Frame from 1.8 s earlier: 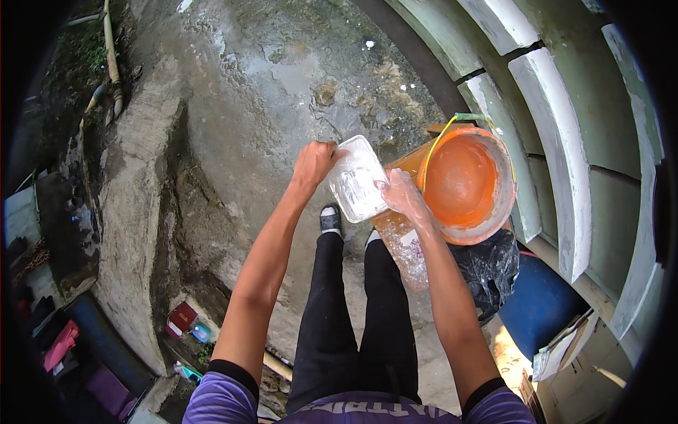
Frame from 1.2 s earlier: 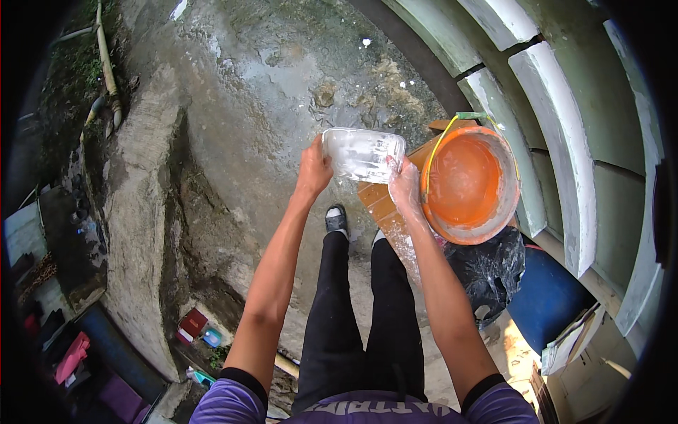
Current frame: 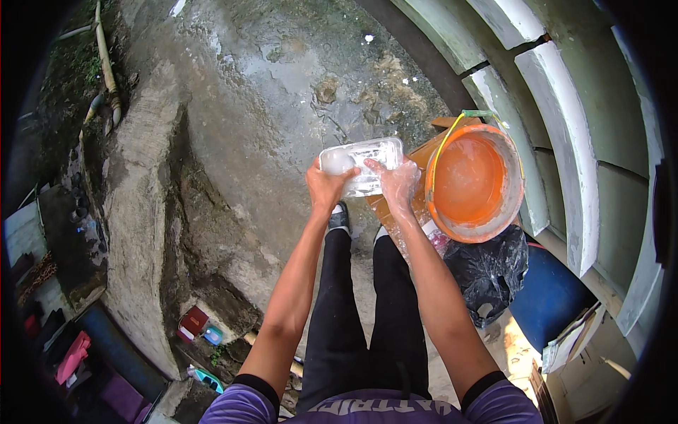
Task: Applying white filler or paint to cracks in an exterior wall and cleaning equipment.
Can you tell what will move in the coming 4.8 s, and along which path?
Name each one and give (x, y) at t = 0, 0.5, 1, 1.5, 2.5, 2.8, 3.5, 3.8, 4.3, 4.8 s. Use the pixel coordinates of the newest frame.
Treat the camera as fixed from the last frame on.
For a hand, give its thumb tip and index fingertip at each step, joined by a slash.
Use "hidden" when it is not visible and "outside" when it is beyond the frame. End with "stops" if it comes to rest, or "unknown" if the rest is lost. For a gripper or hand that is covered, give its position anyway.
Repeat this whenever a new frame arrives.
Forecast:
clear rectangular plastic container: (361, 166) (356, 172) (348, 172) (344, 171) (336, 163) (340, 158) (337, 163) (335, 157) (328, 163) (348, 158)
left hand: (353, 166)/(338, 160) (341, 173)/(331, 168) (321, 179)/(322, 182) (319, 189)/(320, 183) (305, 173)/(307, 167) (310, 174)/(311, 167) (306, 172)/(308, 166) (306, 171)/(306, 163) (297, 167)/(303, 166) (323, 175)/(314, 151)
right hand: (369, 164)/(389, 164) (368, 168)/(381, 167) (363, 164)/(391, 134) (335, 195)/(339, 175) (339, 184)/(340, 173) (336, 185)/(336, 165) (337, 186)/(343, 163) (335, 178)/(343, 155) (349, 159)/(362, 130) (380, 156)/(380, 153)

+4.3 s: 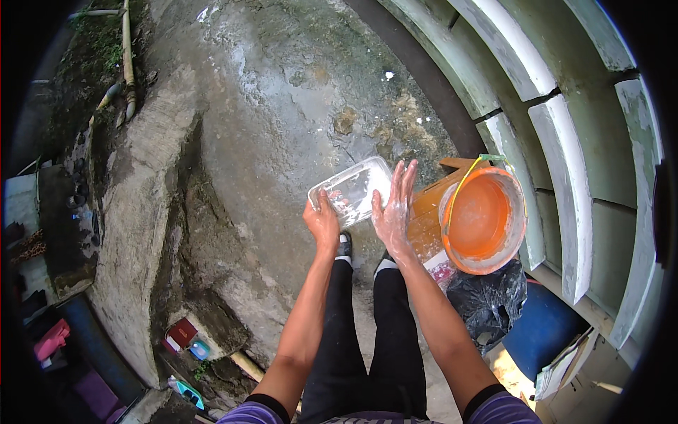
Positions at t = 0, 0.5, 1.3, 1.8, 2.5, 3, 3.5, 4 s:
clear rectangular plastic container: (353, 192) (372, 189) (379, 187) (385, 182) (375, 188) (372, 191) (362, 227) (366, 206)
left hand: (322, 192)/(328, 191) (346, 203)/(340, 179) (357, 201)/(341, 187) (354, 191)/(354, 185) (347, 198)/(340, 190) (339, 183)/(335, 178) (358, 204)/(358, 195) (356, 187)/(351, 179)
right hand: (376, 190)/(391, 164) (402, 190)/(402, 187) (392, 200)/(406, 189) (389, 201)/(411, 191) (399, 202)/(400, 199) (394, 195)/(405, 177) (382, 205)/(387, 194) (376, 199)/(391, 191)

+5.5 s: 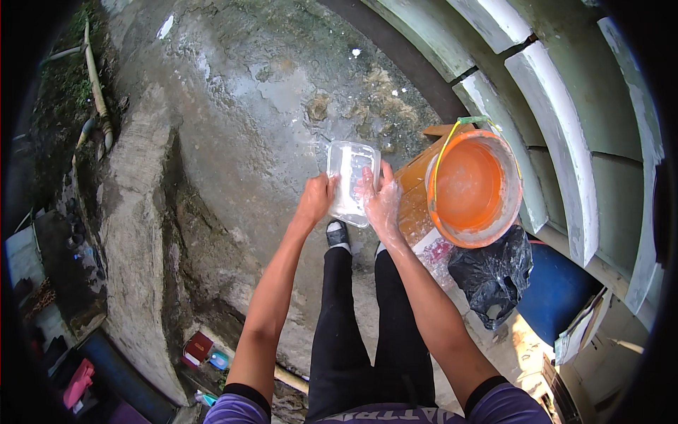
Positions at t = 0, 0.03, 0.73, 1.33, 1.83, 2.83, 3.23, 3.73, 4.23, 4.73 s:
clear rectangular plastic container: (353, 182) (351, 180) (359, 153) (350, 148) (315, 152) (328, 189) (335, 183) (347, 186) (323, 180) (305, 180)
left hand: (334, 179)/(326, 183) (332, 174)/(325, 180) (333, 176)/(324, 147) (320, 160)/(318, 156) (301, 141)/(305, 151) (307, 196)/(303, 192) (309, 192)/(310, 190) (323, 194)/(315, 199) (316, 193)/(303, 182) (287, 163)/(292, 148)
right hand: (364, 171)/(372, 167) (363, 171)/(371, 165) (377, 150)/(388, 145) (354, 167)/(354, 164) (338, 173)/(341, 179) (349, 180)/(346, 161) (347, 189)/(360, 175) (364, 167)/(377, 185) (348, 188)/(351, 167) (332, 201)/(326, 170)

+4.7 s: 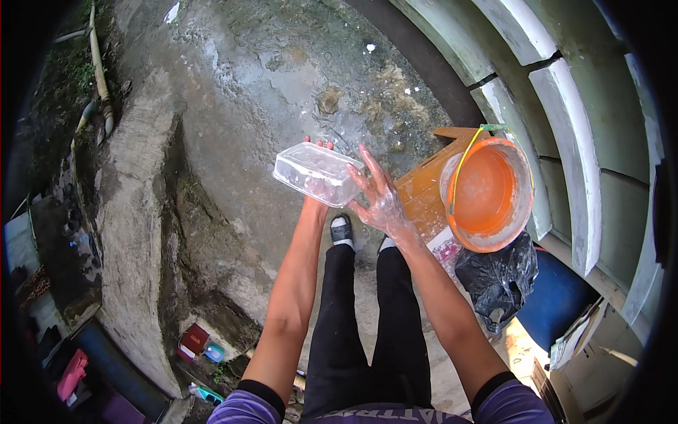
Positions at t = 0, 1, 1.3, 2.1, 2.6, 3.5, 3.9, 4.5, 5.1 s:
clear rectangular plastic container: (319, 174) (338, 179) (385, 153) (389, 145) (383, 137) (368, 133) (377, 131) (346, 166) (336, 139)
left hand: (302, 155)/(307, 140) (326, 176)/(323, 176) (368, 155)/(356, 148) (389, 158)/(369, 138) (352, 137)/(352, 132) (340, 137)/(336, 125) (353, 141)/(354, 111) (317, 157)/(316, 148) (325, 164)/(315, 147)
right hand: (350, 198)/(348, 166) (501, 177)/(482, 174) (453, 158)/(436, 172) (428, 166)/(421, 166) (413, 160)/(425, 146) (392, 144)/(395, 136) (381, 144)/(387, 139) (403, 159)/(410, 161) (473, 183)/(471, 184)

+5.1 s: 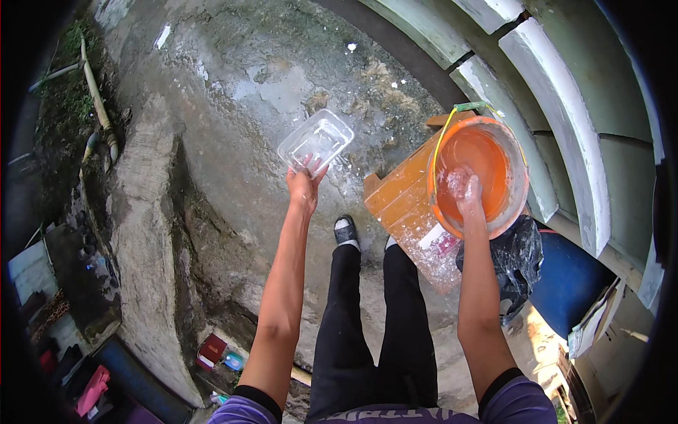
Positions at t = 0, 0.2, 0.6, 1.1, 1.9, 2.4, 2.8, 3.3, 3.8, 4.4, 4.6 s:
clear rectangular plastic container: (316, 143) (333, 142) (380, 149) (365, 156) (349, 148) (337, 151) (343, 155) (364, 166) (363, 165) (351, 162) (321, 163)
left hand: (307, 169)/(298, 154) (324, 167)/(318, 153) (353, 162)/(354, 154) (345, 183)/(344, 164) (316, 166)/(325, 160) (310, 165)/(318, 159) (325, 178)/(326, 170) (338, 189)/(338, 179) (340, 187)/(340, 179) (328, 185)/(329, 177) (310, 187)/(301, 178)
right hand: (464, 169)/(462, 170) (464, 154)/(454, 163) (374, 151)/(385, 134) (361, 163)/(370, 144) (339, 179)/(347, 183) (363, 176)/(363, 164) (377, 172)/(370, 147) (370, 160)/(372, 151) (356, 166)/(356, 157) (346, 185)/(336, 173) (429, 158)/(427, 142)

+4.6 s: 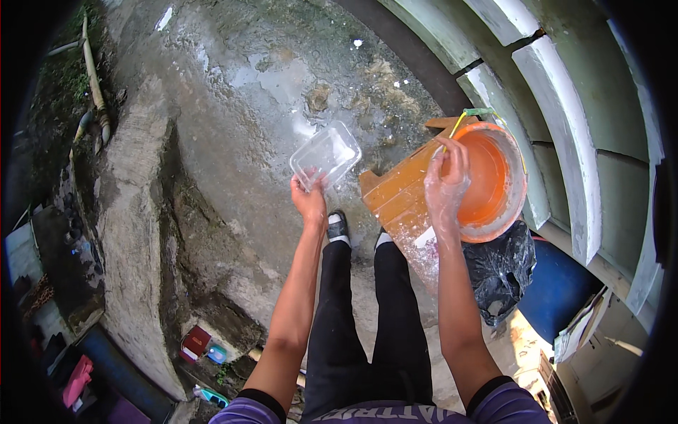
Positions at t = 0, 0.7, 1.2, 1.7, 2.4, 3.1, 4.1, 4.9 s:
clear rectangular plastic container: (325, 156) (350, 144) (362, 135) (371, 138) (365, 136) (365, 142) (344, 142) (371, 118)
left hand: (312, 179)/(304, 169) (348, 169)/(334, 156) (354, 157)/(350, 154) (355, 158)/(345, 144) (351, 153)/(347, 151) (346, 149)/(340, 137) (330, 161)/(335, 138) (373, 145)/(383, 142)
right hand: (437, 158)/(437, 143) (402, 146)/(387, 144) (475, 180)/(478, 175) (401, 162)/(396, 150) (465, 163)/(451, 160) (470, 179)/(471, 177) (465, 184)/(471, 177) (460, 173)/(462, 166)

